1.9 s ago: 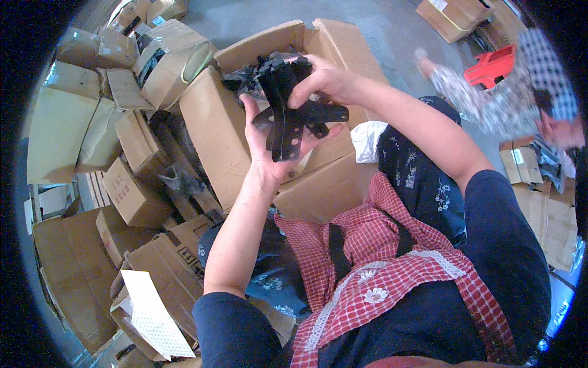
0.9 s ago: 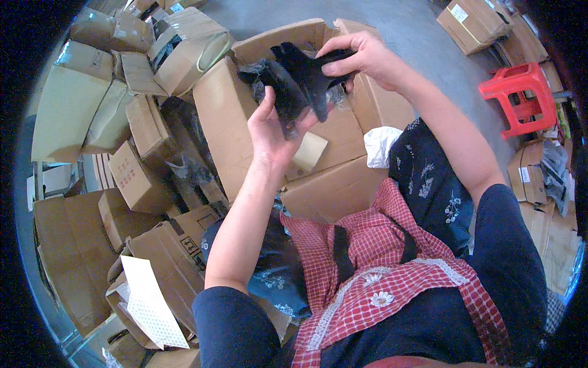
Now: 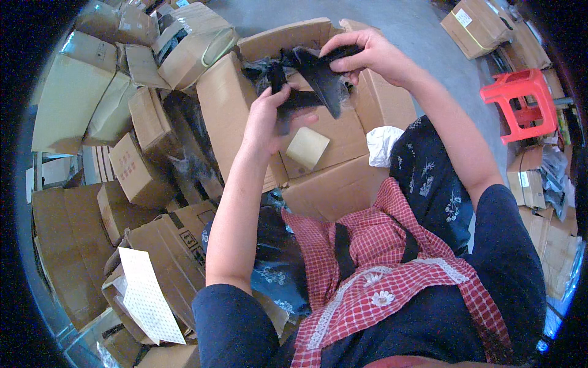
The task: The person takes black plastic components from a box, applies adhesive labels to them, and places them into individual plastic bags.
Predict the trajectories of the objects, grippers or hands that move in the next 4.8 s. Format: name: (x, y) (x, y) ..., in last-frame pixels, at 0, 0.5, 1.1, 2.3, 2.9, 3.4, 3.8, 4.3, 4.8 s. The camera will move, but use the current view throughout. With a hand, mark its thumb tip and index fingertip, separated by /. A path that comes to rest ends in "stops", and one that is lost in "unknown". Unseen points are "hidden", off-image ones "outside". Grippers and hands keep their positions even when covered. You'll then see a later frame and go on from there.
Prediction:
stack of black brackets: (308, 81) (318, 119) (310, 102) (308, 105) (332, 85) (364, 32) (343, 38) (364, 8) (334, 31)
clear plastic bag: (289, 97) (289, 97) (289, 97) (289, 97) (293, 105) (294, 107) (290, 94) (279, 56) (287, 113)
left hand: (285, 87)/(295, 88) (312, 85)/(337, 95) (298, 84)/(315, 88) (314, 120)/(323, 94) (315, 114)/(320, 97) (281, 135)/(273, 128) (273, 80)/(267, 74) (224, 53)/(219, 46) (259, 137)/(249, 133)
right hand: (334, 68)/(323, 60) (331, 77)/(315, 61) (328, 63)/(320, 52) (317, 109)/(310, 88) (341, 76)/(331, 65) (380, 31)/(376, 23) (361, 44)/(355, 32) (377, 9)/outside (345, 29)/(346, 12)

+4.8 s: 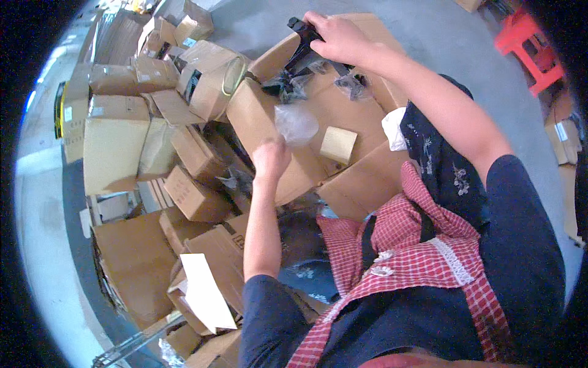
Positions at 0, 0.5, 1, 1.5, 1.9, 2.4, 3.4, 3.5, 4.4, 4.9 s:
stack of black brackets: (306, 44) (293, 113) (328, 119) (319, 91) (312, 83) (303, 87) (309, 58) (306, 61) (290, 103) (279, 109)
clear plastic bag: (295, 124) (319, 141) (296, 118) (283, 93) (277, 76) (284, 60) (311, 60) (305, 62) (293, 103) (286, 115)
left hand: (285, 147)/(275, 145) (278, 108)/(275, 121) (288, 102)/(295, 117) (312, 116)/(307, 126) (297, 108)/(290, 109) (266, 104)/(261, 102) (326, 115)/(327, 116) (289, 101)/(299, 103) (270, 94)/(291, 83) (268, 103)/(287, 86)
right hand: (313, 39)/(309, 23) (305, 114)/(297, 112) (340, 112)/(337, 108) (316, 83)/(315, 82) (305, 77)/(304, 78) (309, 82)/(304, 89) (320, 71)/(312, 65) (320, 69)/(310, 62) (295, 102)/(275, 92) (292, 119)/(284, 114)

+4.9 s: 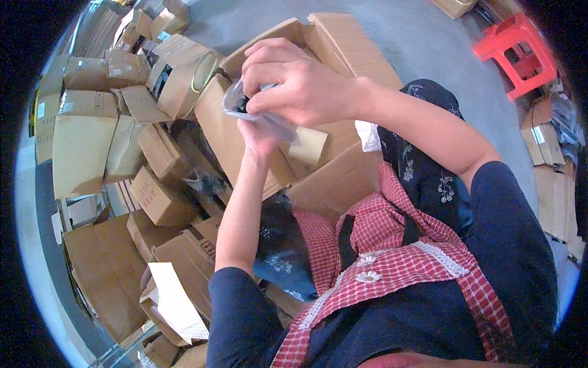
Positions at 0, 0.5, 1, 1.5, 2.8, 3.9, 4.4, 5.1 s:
stack of black brackets: (250, 104) (297, 93) (416, 64) (423, 108) hidden hidden hidden hidden
clear plastic bag: (257, 110) (303, 90) (420, 65) (422, 110) hidden hidden hidden hidden
stack of black brackets: (327, 82) (327, 82) (327, 82) (327, 82) (342, 121) (339, 125) (337, 123) (292, 104)
clear plastic bag: (325, 86) (325, 86) (325, 86) (325, 86) (329, 98) (304, 84) stops
left hand: (238, 98)/(259, 80) (281, 111)/(303, 113) (301, 168)/(302, 161) (324, 112)/(316, 100) (313, 106)/(317, 106) (324, 129)/(319, 130) (319, 122)/(323, 119) (288, 110)/(295, 97)
right hand: (266, 113)/(257, 108) (299, 52)/(293, 46) (426, 49)/(423, 46) (430, 105)/(430, 100) (316, 82)/(321, 84) (342, 135)/(336, 121) (334, 132)/(336, 126) (281, 88)/(275, 87)

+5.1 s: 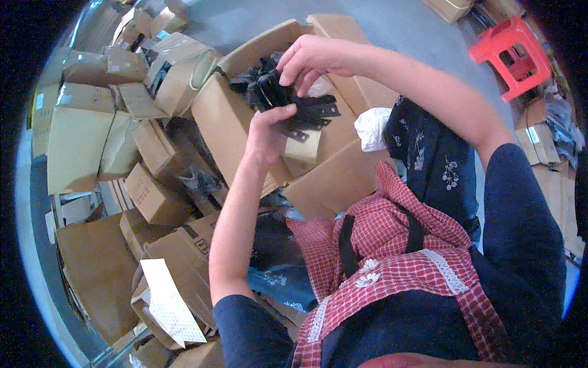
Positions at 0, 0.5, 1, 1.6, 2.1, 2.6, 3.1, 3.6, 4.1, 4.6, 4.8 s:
stack of black brackets: (292, 101) (251, 123) (274, 109) (297, 104) (304, 102) (305, 132) (300, 120) (252, 108) (214, 112) (187, 106) (195, 100)
yellow-backed label sheet: (303, 145) (303, 145) (303, 145) (303, 145) (303, 145) (303, 145) (303, 145) (303, 145) (310, 141) (237, 115) (273, 116)
left hand: (290, 104)/(296, 93) (224, 129)/(262, 101) (275, 119)/(272, 102) (274, 123)/(269, 109) (264, 132)/(267, 111) (313, 145)/(314, 143) (308, 132)/(312, 135) (257, 126)/(263, 126) (210, 124)/(218, 120) (194, 116)/(198, 111) (197, 108)/(206, 101)
right hand: (284, 81)/(277, 82) (289, 132)/(273, 131) (275, 148)/(265, 95) (278, 93)/(273, 101) (291, 84)/(287, 93) (283, 132)/(271, 119) (283, 119)/(270, 109) (284, 89)/(278, 96) (314, 136)/(314, 126) (266, 119)/(248, 108) (277, 83)/(266, 78)

